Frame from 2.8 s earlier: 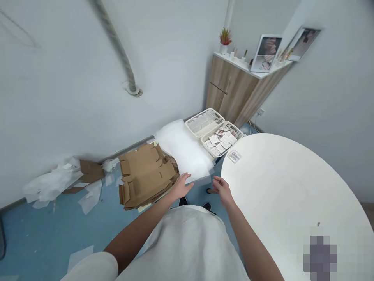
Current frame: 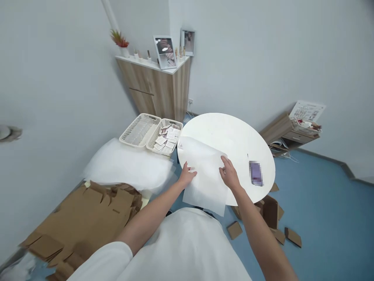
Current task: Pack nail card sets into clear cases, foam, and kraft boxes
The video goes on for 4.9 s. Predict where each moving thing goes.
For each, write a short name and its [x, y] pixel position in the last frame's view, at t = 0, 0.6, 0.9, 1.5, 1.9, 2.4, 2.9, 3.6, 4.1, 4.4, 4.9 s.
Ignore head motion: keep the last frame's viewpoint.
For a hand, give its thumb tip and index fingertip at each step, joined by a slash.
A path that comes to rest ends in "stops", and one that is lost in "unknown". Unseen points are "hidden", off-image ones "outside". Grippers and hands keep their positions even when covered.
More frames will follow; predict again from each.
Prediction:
clear nail card case: [181, 145] [181, 145] [181, 145] [181, 145] [181, 145] [185, 145] [190, 148] [223, 174] [218, 176] stops
white foam sheet: [203, 173] [221, 164] [222, 164] [221, 165] [219, 164] [219, 164] [219, 164] [219, 164] [219, 164] [219, 168] [218, 170]
left hand: [196, 172]/[189, 163] [210, 172]/[209, 166] [210, 173]/[209, 166] [209, 177]/[212, 169] [200, 167]/[197, 159] [185, 154]/[181, 146] [188, 159]/[186, 149] [216, 182]/[219, 173] [215, 189]/[216, 180] [213, 192]/[214, 184] [205, 181]/[207, 181]
right hand: [221, 169]/[221, 157] [229, 172]/[231, 161] [230, 173]/[235, 163] [225, 180]/[228, 172] [213, 165]/[218, 161] [191, 147]/[191, 147] [193, 155]/[194, 150] [228, 185]/[226, 177] [225, 192]/[224, 184] [226, 187]/[222, 188] [222, 193]/[222, 189]

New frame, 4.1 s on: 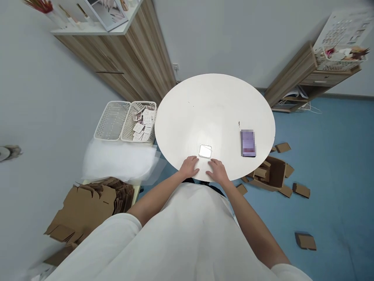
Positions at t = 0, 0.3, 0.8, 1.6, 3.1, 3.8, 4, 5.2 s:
white foam sheet: [203, 146] [202, 146] [199, 149] [202, 144] [201, 146] [200, 149] [197, 155] [199, 148]
left hand: [198, 169]/[199, 159] [196, 172]/[197, 163] [185, 163]/[188, 163] [187, 153]/[192, 147] [187, 149]/[186, 150] [193, 163]/[198, 154] [193, 170]/[196, 163] [197, 165]/[202, 156]
right hand: [208, 170]/[208, 162] [210, 165]/[207, 166] [204, 173]/[205, 167] [209, 162]/[209, 158] [212, 151]/[211, 149] [203, 165]/[202, 159] [202, 172]/[201, 166] [208, 158]/[214, 153]

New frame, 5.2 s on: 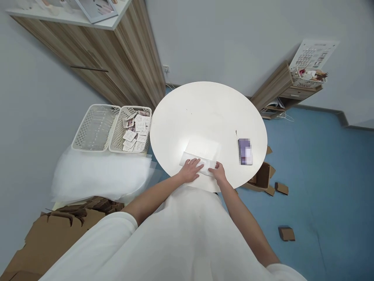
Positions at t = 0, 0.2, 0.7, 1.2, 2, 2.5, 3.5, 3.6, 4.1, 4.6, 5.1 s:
white foam sheet: [200, 158] [200, 158] [198, 156] [197, 157] [189, 160] [188, 158] [188, 160] [190, 161] [195, 158] stops
left hand: [199, 176]/[204, 166] [198, 177]/[204, 167] [199, 175]/[205, 162] [194, 177]/[204, 168] [181, 170]/[179, 166] [186, 169]/[184, 169] [183, 181]/[188, 169] [183, 181]/[190, 170] [189, 159]/[188, 158] [189, 157]/[188, 156] [187, 166]/[183, 159]
right hand: [209, 169]/[214, 163] [209, 169]/[211, 166] [206, 174]/[205, 169] [206, 172]/[204, 163] [199, 175]/[194, 167] [189, 178]/[187, 169] [191, 181]/[187, 169] [192, 182]/[188, 170] [200, 156]/[198, 164] [199, 164]/[202, 159] [200, 168]/[203, 158]

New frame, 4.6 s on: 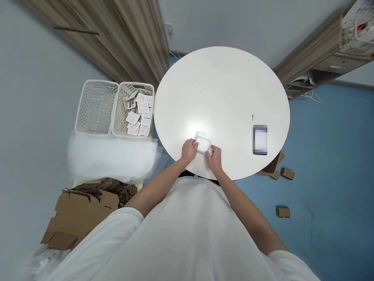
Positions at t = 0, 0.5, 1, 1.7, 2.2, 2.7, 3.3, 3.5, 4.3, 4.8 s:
white foam sheet: [203, 144] [202, 144] [192, 137] [167, 115] stops
kraft cardboard box: [79, 219] [79, 219] [79, 219] [79, 219] [79, 219] [79, 219] [79, 219] [79, 219] [76, 236] [69, 243]
left hand: [197, 144]/[196, 142] [194, 153]/[190, 145] [189, 151]/[185, 141] [167, 129]/[160, 119] [168, 130]/[159, 120] [168, 150]/[163, 141] [128, 199]/[123, 192] [110, 222]/[102, 217] [109, 237]/[99, 230] [86, 249]/[95, 242]
right hand: [207, 152]/[211, 146] [209, 157]/[212, 146] [195, 148]/[198, 138] [166, 123]/[172, 115] [169, 124]/[173, 116] [178, 148]/[178, 138] [139, 190]/[139, 183] [120, 205]/[119, 197] [95, 214]/[89, 212] [104, 246]/[109, 235]

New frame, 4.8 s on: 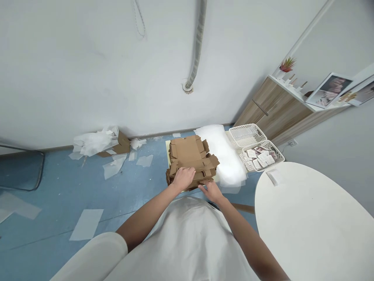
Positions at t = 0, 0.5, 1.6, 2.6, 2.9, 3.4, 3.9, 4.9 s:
kraft cardboard box: [192, 160] [201, 162] [294, 225] [298, 239] [299, 241] [301, 241] [294, 239] [287, 234]
left hand: [194, 173]/[194, 175] [205, 186]/[205, 184] [271, 206]/[276, 200] [276, 246]/[291, 239] [276, 243]/[300, 234] [281, 236]/[303, 234] [275, 225]/[274, 208] [275, 223]/[275, 222]
right hand: [200, 185]/[200, 182] [222, 172]/[220, 166] [331, 272]/[320, 260] [329, 261]/[329, 257] [328, 265]/[326, 256] [312, 263]/[327, 255] [293, 266]/[311, 250] [284, 263]/[303, 246]

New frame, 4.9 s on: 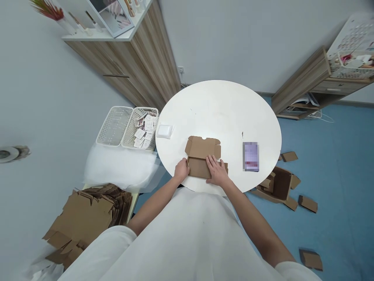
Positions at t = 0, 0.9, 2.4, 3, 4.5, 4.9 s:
kraft cardboard box: [203, 157] [203, 157] [203, 157] [206, 158] [216, 148] [216, 147]
left hand: [186, 167]/[188, 164] [188, 167]/[192, 152] [195, 180]/[193, 155] [198, 181]/[196, 156] [204, 174]/[197, 156] [202, 175]/[196, 157]
right hand: [207, 182]/[206, 158] [209, 179]/[206, 158] [221, 167]/[221, 163] [219, 170]/[221, 168] [225, 168]/[229, 160] [229, 166]/[236, 160]

